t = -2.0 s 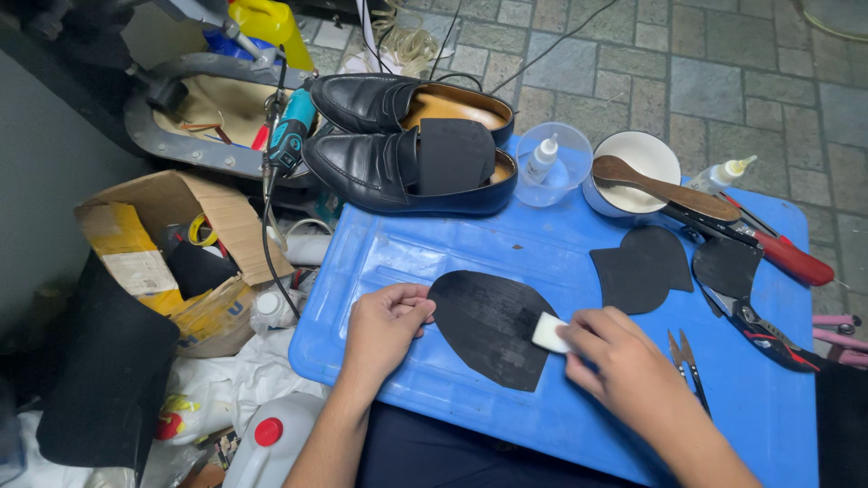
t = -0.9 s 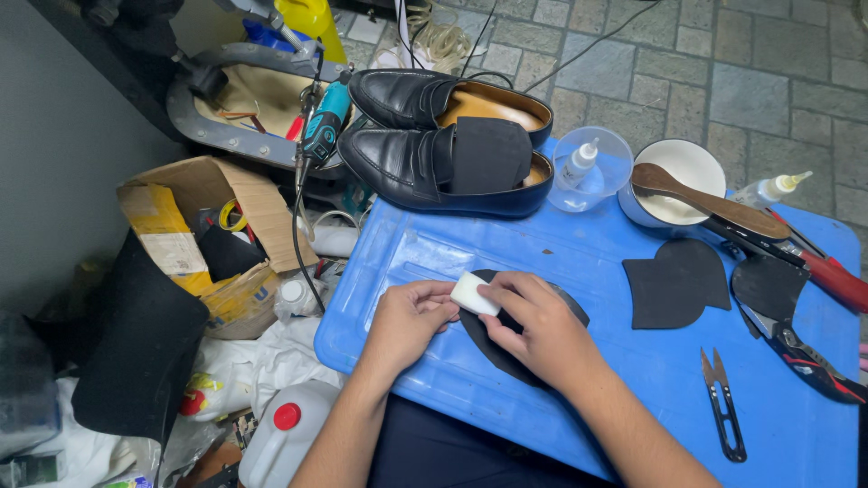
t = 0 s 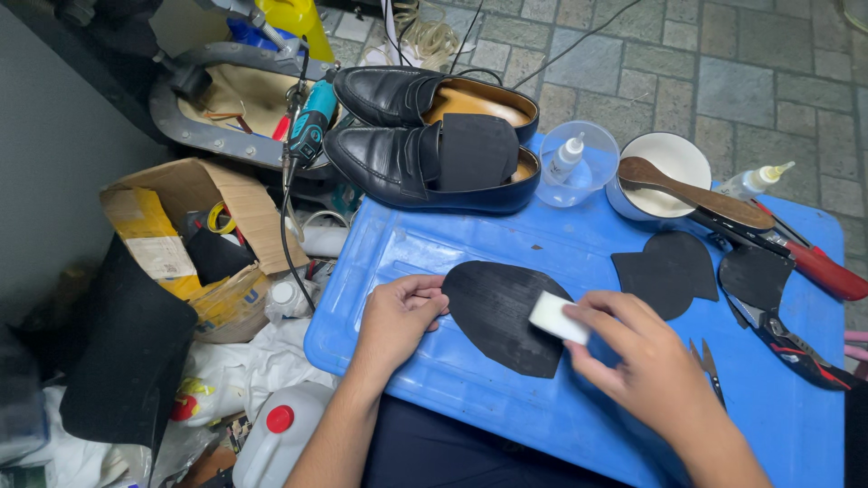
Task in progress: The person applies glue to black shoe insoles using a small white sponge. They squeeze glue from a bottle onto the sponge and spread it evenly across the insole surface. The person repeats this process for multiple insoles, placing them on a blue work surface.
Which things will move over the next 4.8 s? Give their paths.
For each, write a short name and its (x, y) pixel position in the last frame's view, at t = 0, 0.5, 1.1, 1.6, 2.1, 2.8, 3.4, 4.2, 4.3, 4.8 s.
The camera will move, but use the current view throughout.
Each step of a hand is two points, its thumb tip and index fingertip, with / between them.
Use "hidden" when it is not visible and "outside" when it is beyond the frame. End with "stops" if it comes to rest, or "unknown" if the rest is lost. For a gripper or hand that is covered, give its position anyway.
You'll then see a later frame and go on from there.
small white sponge: (559, 319) (599, 323) (509, 317) (465, 310) (587, 362) (609, 337) (516, 325) (586, 368) (551, 350) (615, 367)
large black pointed insole piece: (505, 316) (510, 314) (491, 318) (511, 298) (509, 316) (511, 316) (510, 304) (514, 317) stops
left hand: (444, 298)/(446, 279) (444, 294)/(446, 278) (445, 279)/(446, 291) stops
right hand: (573, 351)/(571, 314) (606, 347)/(602, 313) (521, 342)/(518, 302) (473, 340)/(470, 308) (592, 388)/(584, 351) (615, 362)/(611, 327) (529, 357)/(530, 322) (596, 399)/(587, 366) (570, 383)/(560, 352) (624, 394)/(613, 362)

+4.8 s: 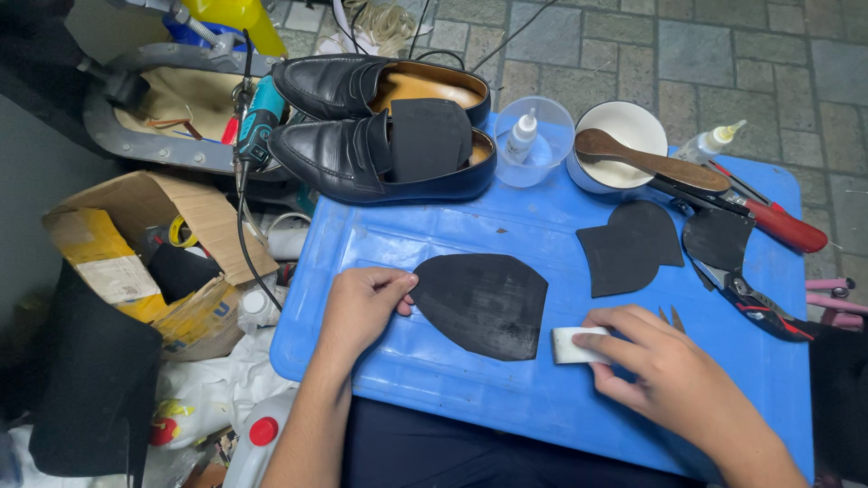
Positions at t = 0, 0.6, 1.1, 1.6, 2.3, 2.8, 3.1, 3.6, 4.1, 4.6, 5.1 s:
small white sponge: (579, 346) (532, 334) (444, 299) (561, 304) (574, 309) (496, 283) (573, 300) (574, 292) (503, 270) (440, 276) (434, 275)
large black pointed insole piece: (483, 304) (479, 304) (473, 303) (482, 304) (484, 309) (475, 316) (482, 316) (480, 314) (479, 321) (467, 327) (467, 326)
left hand: (412, 278)/(415, 279) (409, 280)/(410, 287) (410, 283)/(408, 298) (415, 284)/(412, 295) (416, 287)/(413, 296) (413, 291)/(407, 299) (412, 289)/(408, 299) (410, 289)/(407, 294) (411, 290)/(409, 297) (407, 303)/(386, 277) (400, 296)/(382, 283)
right hand: (590, 371)/(577, 342) (545, 359)/(532, 327) (463, 318)/(451, 295) (565, 329)/(562, 299) (579, 335)/(575, 304) (511, 307)/(504, 284) (574, 321)/(574, 296) (574, 317)/(571, 290) (516, 290)/(511, 267) (462, 300)/(451, 276) (468, 287)/(445, 271)

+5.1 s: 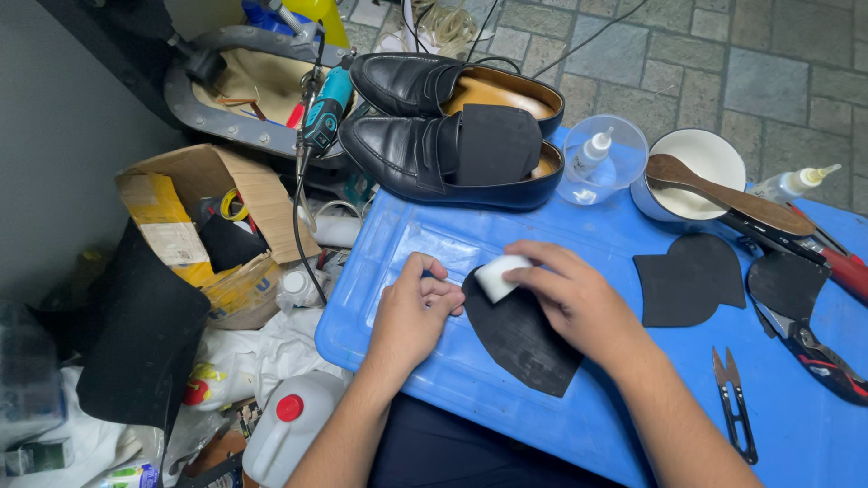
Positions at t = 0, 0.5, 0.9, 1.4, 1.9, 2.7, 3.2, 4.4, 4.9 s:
small white sponge: (500, 277) (494, 308) (524, 352) outside outside (820, 417) (666, 312) (623, 264) (619, 268)
large black pointed insole piece: (521, 332) (514, 344) (530, 316) (621, 342) outside outside stops
glue bottle with yellow nozzle: (792, 184) (792, 184) (792, 184) (792, 184) (792, 184) (792, 184) (792, 184) (816, 275) (709, 267)
left hand: (460, 292)/(443, 276) (474, 273)/(472, 289) (479, 278)/(473, 294) (617, 298)/(601, 298) outside outside/(860, 407) (667, 338)/(660, 311) (609, 286)/(615, 247) (606, 289)/(612, 250)
right hand: (533, 293)/(513, 274) (515, 332)/(498, 312) (534, 387)/(530, 362) outside outside (839, 454)/(861, 421) (689, 349)/(692, 321) (787, 295)/(828, 253) (718, 289)/(727, 255)

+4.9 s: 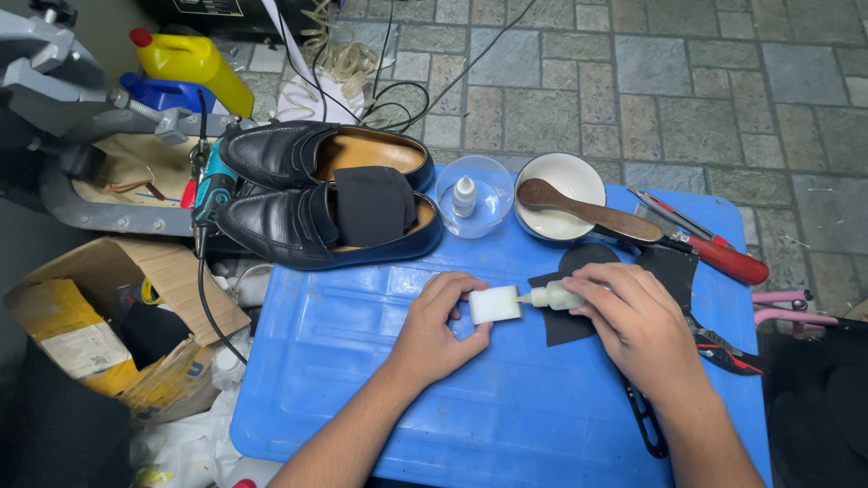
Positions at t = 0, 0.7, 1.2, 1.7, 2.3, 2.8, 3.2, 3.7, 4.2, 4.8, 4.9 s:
glue bottle with yellow nozzle: (560, 296) (560, 291) (557, 300) (560, 303) (562, 299) (562, 289) (554, 293) (553, 299) (565, 299) (729, 255) (701, 212)
right hand: (575, 312)/(571, 281) (576, 303)/(570, 277) (574, 311)/(567, 284) (575, 315)/(570, 287) (576, 309)/(570, 283) (576, 301)/(573, 276) (568, 302)/(563, 278) (568, 309)/(563, 283) (575, 313)/(575, 283) (687, 268)/(716, 231) (673, 228)/(693, 193)

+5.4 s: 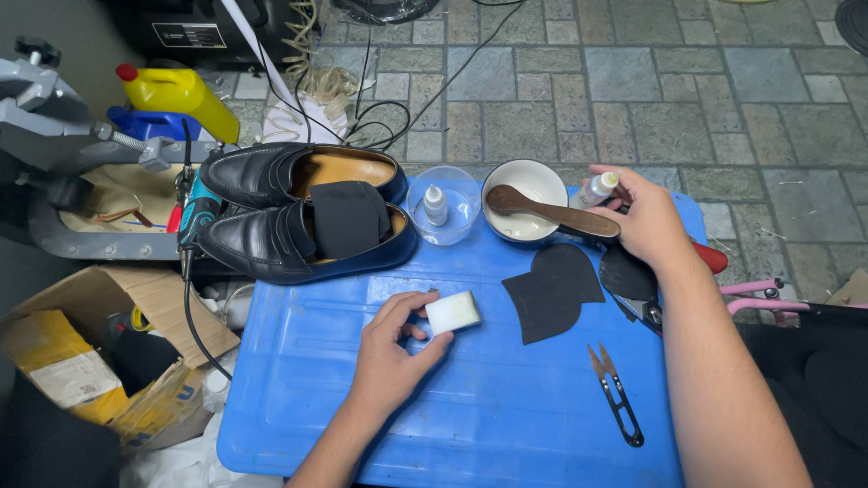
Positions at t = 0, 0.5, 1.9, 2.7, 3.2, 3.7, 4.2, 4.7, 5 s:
small white sponge: (453, 313) (454, 311) (540, 342) (527, 349) (492, 372) (509, 370) (561, 352) (514, 378) (510, 378)
small black heel insole piece: (541, 306) (541, 306) (501, 356) (493, 358) (498, 351) (503, 345) (508, 353) stops
left hand: (447, 337)/(439, 297) (458, 336)/(438, 307) (484, 396)/(487, 300) (466, 393)/(475, 307) (453, 376)/(475, 307) (466, 383)/(481, 297) (495, 392)/(475, 297) (466, 388)/(473, 301) (467, 392)/(471, 298)
right hand: (589, 213)/(593, 169) (658, 240)/(677, 235) (561, 358)/(554, 326) (541, 371)/(535, 343) (502, 399)/(500, 366) (520, 393)/(514, 362) (575, 373)/(567, 345) (529, 399)/(518, 370) (528, 400)/(518, 372)

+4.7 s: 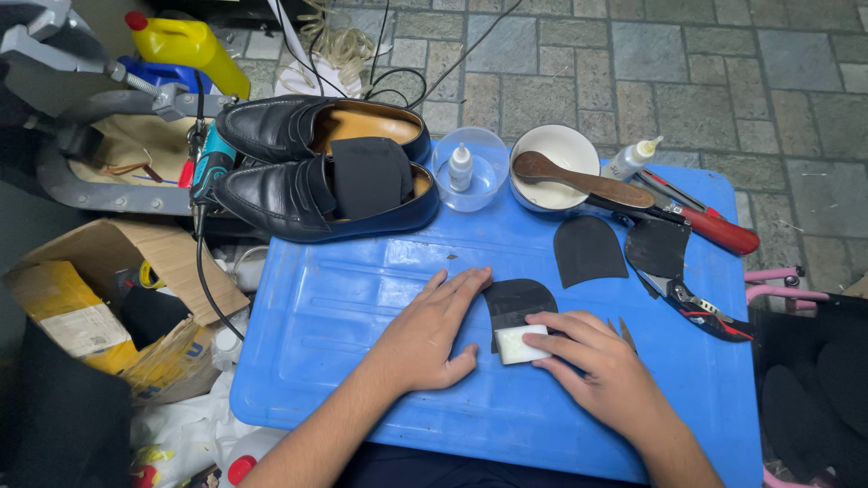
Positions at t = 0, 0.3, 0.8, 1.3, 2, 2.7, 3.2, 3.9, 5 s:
small white sponge: (522, 344) (518, 344) (573, 325) (515, 348) (544, 331) (540, 313) (536, 329) (517, 296) (502, 288)
small black heel insole piece: (521, 310) (518, 311) (513, 315) (521, 311) (519, 305) (503, 319) (500, 323) (494, 322) (495, 333)
left hand: (474, 353)/(485, 266) (475, 356)/(483, 263) (491, 362)/(478, 263) (465, 357)/(483, 261) (511, 361)/(483, 265) (485, 364)/(477, 267) (474, 365)/(475, 273) (468, 363)/(463, 252) (480, 372)/(455, 306)
right hand: (536, 366)/(527, 336) (535, 367)/(527, 339) (582, 348)/(574, 320) (535, 368)/(523, 345) (563, 352)/(553, 327) (556, 338)/(545, 312) (550, 354)/(541, 326) (532, 320)/(521, 296) (511, 310)/(502, 289)

